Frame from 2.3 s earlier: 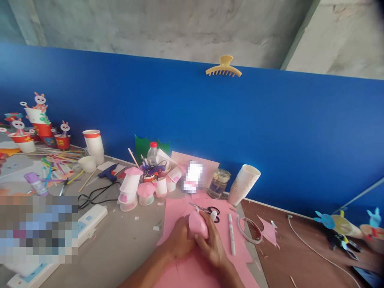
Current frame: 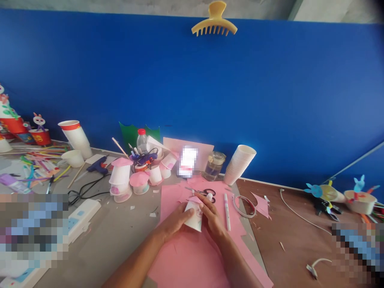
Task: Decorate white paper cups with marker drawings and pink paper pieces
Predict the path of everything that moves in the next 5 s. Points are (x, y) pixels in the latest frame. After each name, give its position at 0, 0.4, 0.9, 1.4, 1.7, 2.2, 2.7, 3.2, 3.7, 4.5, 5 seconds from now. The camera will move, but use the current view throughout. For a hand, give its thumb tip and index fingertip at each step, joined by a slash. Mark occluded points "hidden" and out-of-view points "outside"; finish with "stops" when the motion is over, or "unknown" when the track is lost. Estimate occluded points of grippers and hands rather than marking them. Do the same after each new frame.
white paper cup: (193, 216) (193, 216) (184, 210) (174, 195) (175, 197) (176, 194) stops
left hand: (195, 209)/(199, 203) (196, 211)/(199, 200) (179, 208)/(190, 199) (181, 197)/(175, 185) (181, 198)/(173, 185) (181, 198)/(168, 181) (177, 203)/(173, 186) (191, 212)/(188, 196) (189, 212)/(193, 200) (191, 213)/(192, 207) (190, 215)/(193, 206)
right hand: (200, 202)/(195, 194) (202, 199)/(196, 196) (206, 196)/(198, 197) (200, 200)/(196, 200) (196, 204)/(194, 200) (191, 206)/(190, 205) (193, 206)/(192, 206) (196, 204)/(195, 201) (198, 205)/(199, 206) (214, 202)/(206, 195) (217, 202)/(217, 193)

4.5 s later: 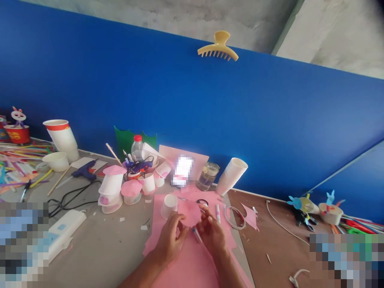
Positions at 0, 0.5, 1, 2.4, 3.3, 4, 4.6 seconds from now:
pink paper circle: (190, 214) (189, 215) (192, 219) (196, 220) (195, 227) stops
white glue stick: (204, 209) (204, 209) (210, 210) (214, 209) (207, 222) stops
left hand: (184, 227)/(186, 220) (184, 229)/(187, 219) (184, 231)/(189, 224) (190, 237)/(192, 228) (188, 237)/(195, 230) stops
right hand: (209, 216)/(200, 208) (211, 215)/(210, 206) (208, 211)/(207, 207) (215, 218)/(212, 208) (202, 220)/(201, 228) (205, 220)/(205, 225) (205, 219)/(204, 222)

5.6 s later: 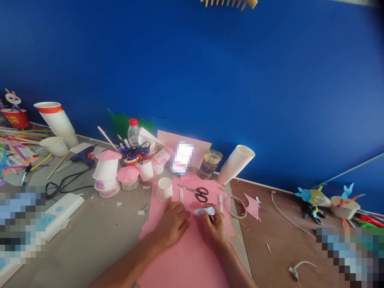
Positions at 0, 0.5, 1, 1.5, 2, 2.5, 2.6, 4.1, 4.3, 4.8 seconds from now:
white glue stick: (205, 211) (205, 210) (199, 213) (208, 211) (205, 210) (201, 212) (202, 211) (215, 201) (210, 202) (206, 207)
left hand: (186, 221)/(191, 221) (187, 221)/(191, 221) (186, 221)/(191, 221) (185, 221)/(191, 220) (186, 221)/(191, 220) (186, 221)/(190, 221) (186, 221)/(190, 221) (186, 222)/(193, 211) (187, 223)/(194, 211) (187, 224)/(196, 214)
right hand: (202, 209)/(200, 210) (202, 209)/(201, 212) (196, 214)/(194, 215) (205, 210)/(203, 210) (202, 209)/(201, 211) (196, 211)/(195, 212) (197, 210)/(196, 211) (209, 203)/(213, 193) (206, 204)/(208, 195) (206, 211)/(200, 200)

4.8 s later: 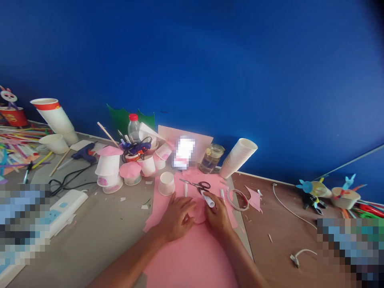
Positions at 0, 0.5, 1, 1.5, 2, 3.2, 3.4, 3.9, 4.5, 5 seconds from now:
white glue stick: (208, 200) (215, 199) (207, 208) (205, 209) (209, 205) stops
left hand: (191, 218)/(199, 207) (192, 219)/(196, 217) (194, 224)/(196, 217) (195, 225)/(196, 214) (196, 232)/(201, 224) (195, 225)/(197, 226) stops
right hand: (208, 204)/(203, 193) (214, 199)/(211, 195) (202, 207)/(200, 210) (202, 208)/(199, 212) (205, 206)/(202, 209) (208, 204)/(205, 207) (203, 207)/(200, 210) (204, 205)/(205, 213) (203, 205)/(202, 209) (205, 204)/(203, 208)

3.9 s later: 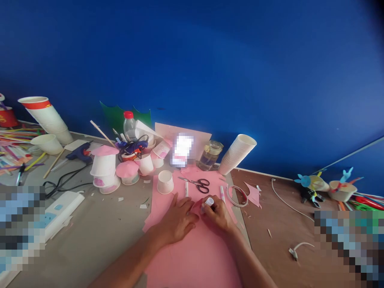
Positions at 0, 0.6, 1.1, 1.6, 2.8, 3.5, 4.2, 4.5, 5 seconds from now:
white glue stick: (208, 202) (207, 202) (208, 201) (210, 199) (216, 191) (210, 192) (211, 192) (207, 195) (203, 195)
left hand: (195, 223)/(197, 222) (194, 223)/(197, 223) (194, 223)/(198, 223) (194, 223)/(197, 224) (192, 223)/(199, 206) (195, 228)/(202, 214) (194, 224)/(198, 216) (194, 224)/(199, 209) (196, 227)/(199, 218)
right hand: (204, 202)/(204, 210) (202, 202)/(202, 206) (204, 201)/(202, 205) (206, 199)/(205, 201) (212, 193)/(212, 185) (210, 198)/(205, 187) (208, 197)/(206, 187) (205, 201)/(201, 188) (209, 207)/(197, 193)

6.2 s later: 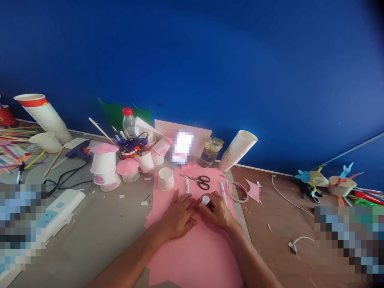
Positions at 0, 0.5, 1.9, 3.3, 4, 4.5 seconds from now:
white glue stick: (205, 201) (208, 200) (209, 197) (219, 192) (217, 192) (208, 195)
right hand: (203, 203)/(200, 205) (205, 200)/(203, 200) (206, 198)/(205, 197) (220, 187)/(215, 189) (219, 186)/(216, 190) (205, 194)/(206, 196)

